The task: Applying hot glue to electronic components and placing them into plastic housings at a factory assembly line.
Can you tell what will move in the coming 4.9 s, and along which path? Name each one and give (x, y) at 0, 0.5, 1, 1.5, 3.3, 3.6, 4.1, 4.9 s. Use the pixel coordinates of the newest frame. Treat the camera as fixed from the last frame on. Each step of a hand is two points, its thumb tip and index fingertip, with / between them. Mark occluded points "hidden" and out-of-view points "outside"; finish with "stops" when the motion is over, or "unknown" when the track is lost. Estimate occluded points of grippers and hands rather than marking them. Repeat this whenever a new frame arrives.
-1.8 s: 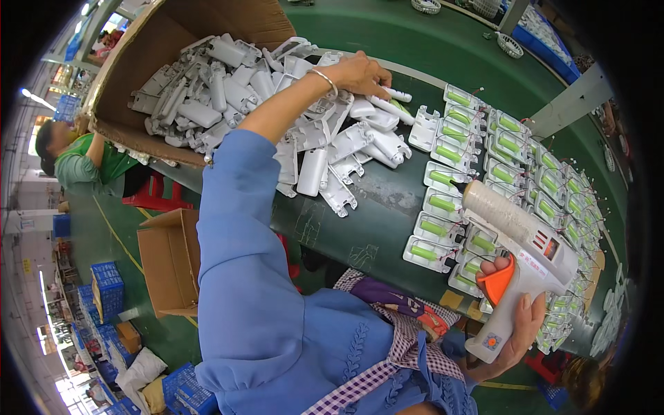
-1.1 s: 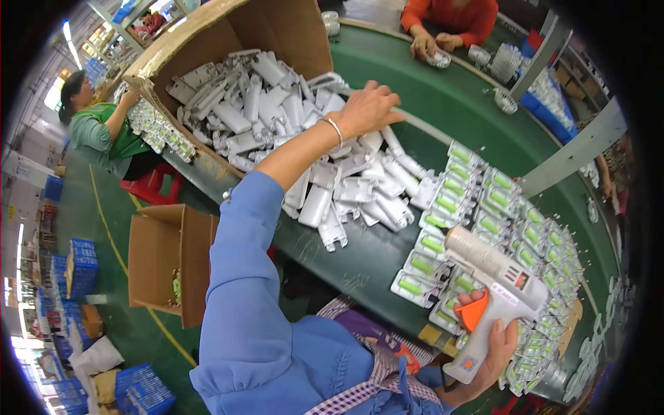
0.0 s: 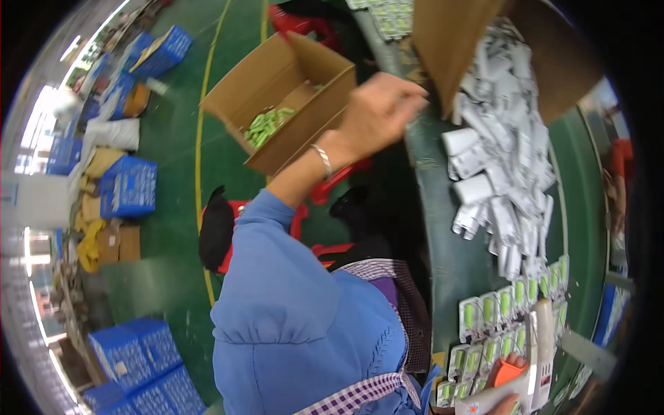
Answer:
white hot glue gun with orange trigger: (534, 368) (562, 328) (564, 319) (566, 317) (536, 351) (524, 387) (517, 392) (518, 365)
bunch of green wired batteries: hidden hidden (279, 162) (280, 161) (301, 86) (535, 153) (534, 166) (529, 163)
left hand: (417, 102)/(417, 95) (261, 144)/(255, 119) (277, 158)/(264, 136) (281, 159)/(267, 140) (280, 89)/(289, 63) (540, 168)/(546, 133) (512, 179)/(546, 171) (356, 242)/(351, 245)
right hand: (506, 380)/(511, 357) (538, 350)/(536, 333) (539, 343)/(535, 329) (547, 343)/(541, 329) (512, 382)/(520, 348) (499, 407)/(510, 377) (494, 414)/(504, 389) (499, 392)/(511, 368)

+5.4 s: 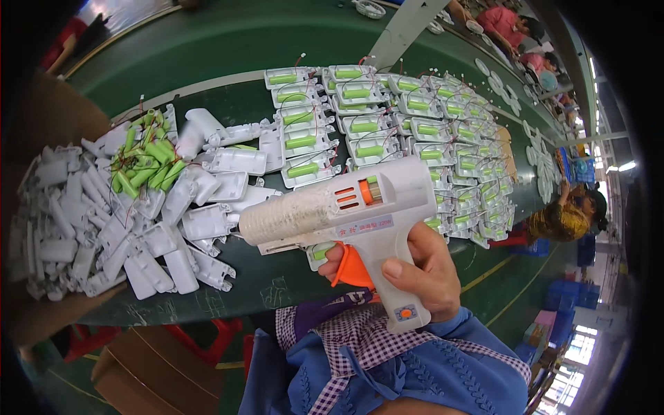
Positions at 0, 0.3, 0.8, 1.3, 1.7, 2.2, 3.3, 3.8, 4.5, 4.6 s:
white hot glue gun with orange trigger: (363, 213) (380, 202) (419, 248) (441, 224) (438, 198) (422, 191) (437, 199) (429, 216) (431, 224) (433, 226)
white plastic housing: (212, 270) (212, 270) (212, 270) (212, 270) (212, 270) (212, 270) (276, 255) (254, 315) stops
white plastic housing: (181, 270) (181, 270) (181, 270) (181, 270) (181, 270) (181, 270) (181, 270) (200, 258) (220, 268) (220, 268)
left hand: (268, 285)/(274, 289) (249, 318)/(254, 323) (363, 369)/(367, 347) (466, 408)/(471, 363) (494, 403)/(499, 384) (400, 357)/(408, 348) (292, 260)/(288, 258) (224, 261)/(202, 247) (218, 296)/(221, 288) (235, 302)/(249, 287)
right hand: (390, 261)/(356, 214) (397, 249)/(363, 206) (420, 285)/(388, 250) (453, 269)/(425, 221) (459, 244)/(433, 199) (443, 232)/(414, 184) (458, 238)/(429, 200) (450, 258)/(423, 217) (448, 263)/(424, 227) (451, 265)/(424, 227)

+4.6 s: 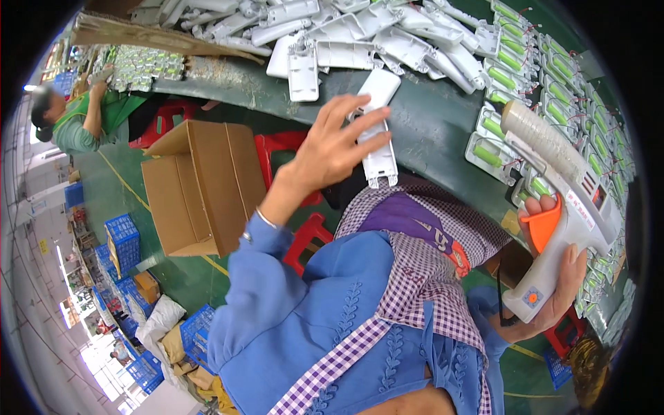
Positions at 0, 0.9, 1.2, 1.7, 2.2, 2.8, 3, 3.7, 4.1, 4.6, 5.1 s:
white hot glue gun with orange trigger: (579, 202) (574, 206) (575, 205) (565, 193) (575, 200) (514, 135) (519, 139) (496, 124) (511, 130) (516, 136) (529, 150)
white plastic housing: (379, 158) (378, 113) (412, 143) (423, 128) stops
white plastic housing: (378, 91) (423, 104) (419, 96) stops
green battery with wires: hidden hidden hidden hidden hidden (329, 127) (337, 122) (360, 107) (365, 92) (410, 86) (423, 96)
left hand: (358, 143)/(386, 135) (364, 113)/(389, 92) (397, 158)/(400, 148) (402, 58)/(402, 44) unknown
right hand: (577, 248)/(567, 203) (572, 255)/(564, 208) (573, 256)/(567, 209) (564, 246)/(559, 200) (569, 252)/(565, 207) (514, 178)/(515, 146) (515, 178)/(516, 148) (487, 164)/(492, 141) (500, 170)/(505, 145) (505, 173)/(508, 153) (516, 189)/(519, 164)

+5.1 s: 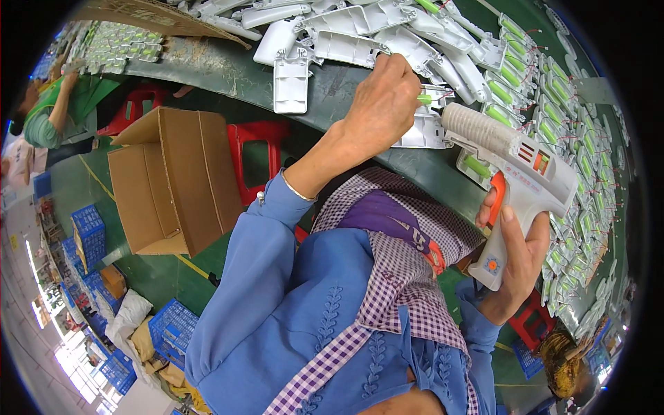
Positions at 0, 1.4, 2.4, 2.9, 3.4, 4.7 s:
white hot glue gun with orange trigger: (524, 169) (503, 177) (522, 170) (522, 168) (533, 187) (501, 184)
green battery with wires: hidden hidden hidden hidden outside (370, 95)
left hand: (416, 102)/(411, 91) (532, 183)/(550, 158) outside outside unknown
right hand: (508, 205)/(511, 180) (495, 211)/(509, 177) (508, 205)/(511, 187) (515, 212)/(515, 169) (519, 228)/(524, 189) (484, 223)/(489, 195)

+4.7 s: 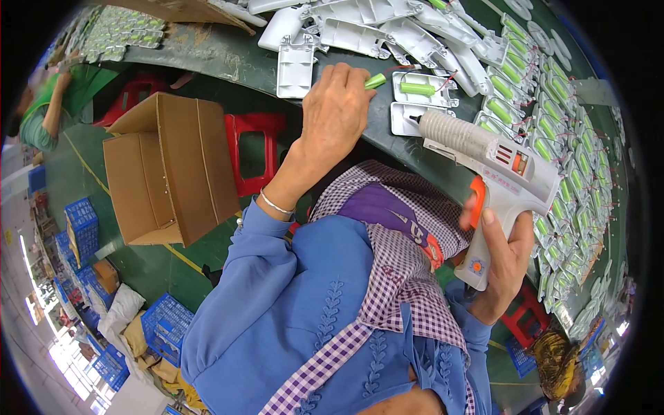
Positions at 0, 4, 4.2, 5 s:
white hot glue gun with orange trigger: (503, 171) (516, 146) (511, 147) (498, 145)
green battery with wires: (373, 82) (358, 68) stops
right hand: (487, 210)/(491, 183) (498, 187)/(498, 155) (492, 189)/(492, 156) (477, 191)/(478, 160)

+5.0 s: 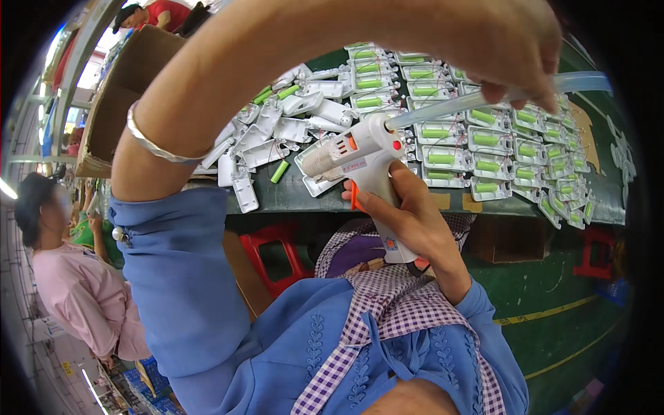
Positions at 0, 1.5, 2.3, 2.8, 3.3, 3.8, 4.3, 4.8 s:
white hot glue gun with orange trigger: (358, 156) (366, 155) (382, 150) (364, 162) (372, 158) (375, 151) (387, 157) (377, 161)
long translucent glue stick: (498, 95) (493, 93) (522, 101) (482, 83) (489, 58) (501, 89) (499, 104) (465, 94)
left hand: (571, 114)/(530, 97) (519, 111)/(500, 86) (519, 106)/(511, 85) (487, 108)/(466, 115) (483, 115)/(462, 109) (488, 130)/(475, 110) (274, 161)/(257, 156) (298, 172)/(283, 167)
right hand: (359, 197)/(361, 176) (379, 194)/(386, 167) (396, 185)/(395, 153) (375, 197)/(374, 181) (385, 201)/(376, 172) (385, 195)/(381, 162) (394, 198)/(394, 164) (382, 201)/(384, 171)

